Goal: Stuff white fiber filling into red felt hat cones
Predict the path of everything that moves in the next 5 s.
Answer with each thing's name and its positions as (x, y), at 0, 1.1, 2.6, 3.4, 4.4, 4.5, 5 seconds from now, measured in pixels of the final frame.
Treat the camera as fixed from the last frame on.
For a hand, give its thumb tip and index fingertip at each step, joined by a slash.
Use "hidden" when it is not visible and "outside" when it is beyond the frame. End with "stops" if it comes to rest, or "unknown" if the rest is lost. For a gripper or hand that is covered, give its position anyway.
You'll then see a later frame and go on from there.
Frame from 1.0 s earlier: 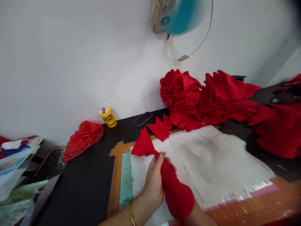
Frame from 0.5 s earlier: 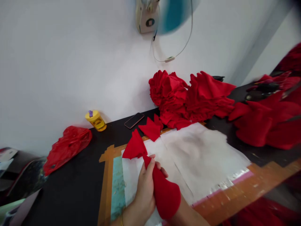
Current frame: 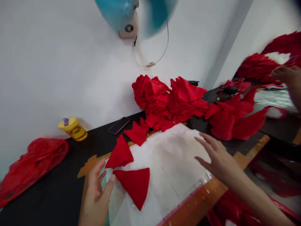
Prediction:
thin piece of white fiber filling: (173, 154) (168, 150) (161, 159) (164, 159) (164, 159) (164, 159) (162, 161)
clump of white fiber filling: (192, 139) (194, 134) (189, 130) stops
right hand: (196, 152)/(194, 138) (201, 134)/(200, 130) (174, 153)/(170, 153) (169, 150)/(163, 150) (167, 150)/(166, 150) (170, 150)/(167, 152) (163, 154)/(162, 155)

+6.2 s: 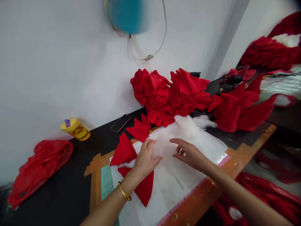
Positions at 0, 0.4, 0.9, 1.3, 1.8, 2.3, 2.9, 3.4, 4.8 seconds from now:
left hand: (158, 155)/(157, 143) (170, 152)/(171, 154) (165, 151)/(162, 141) (161, 149)/(159, 146) (162, 148)/(164, 146) (162, 148)/(162, 151) (158, 148)/(158, 143) (167, 153)/(167, 155) (150, 160)/(155, 147)
right hand: (177, 152)/(172, 143) (176, 151)/(174, 152) (173, 148)/(167, 139) (180, 143)/(176, 142) (177, 144)/(175, 143) (177, 146)/(177, 148) (177, 144)/(174, 140) (178, 150)/(176, 152) (172, 150)/(168, 136)

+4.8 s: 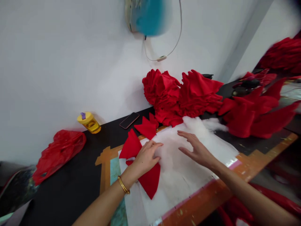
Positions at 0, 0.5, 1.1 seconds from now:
thin piece of white fiber filling: (172, 160) (170, 160) (180, 160)
left hand: (157, 156)/(163, 145) (160, 159)/(160, 158) (147, 178)/(149, 178)
right hand: (179, 148)/(176, 135) (172, 156)/(166, 148) (176, 159)/(168, 155)

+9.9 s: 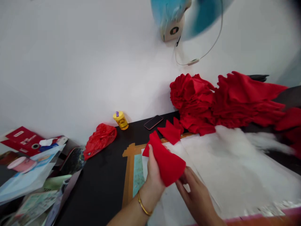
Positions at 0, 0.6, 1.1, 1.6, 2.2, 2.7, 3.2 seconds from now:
red felt hat cone: (167, 162) (169, 162) (177, 169) (168, 157) (175, 165) (178, 167) (180, 167)
right hand: (180, 178)/(175, 168) (180, 181)/(170, 179) (178, 178)/(170, 165) (178, 176)/(170, 166) (180, 177)/(173, 165) (177, 175)/(172, 160) (178, 175)/(170, 159)

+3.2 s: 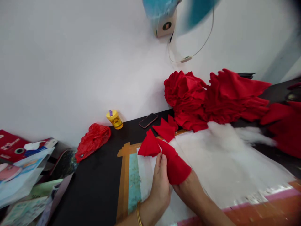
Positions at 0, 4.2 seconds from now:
red felt hat cone: (175, 164) (168, 164)
right hand: (172, 172)/(165, 157) (173, 176)/(163, 175)

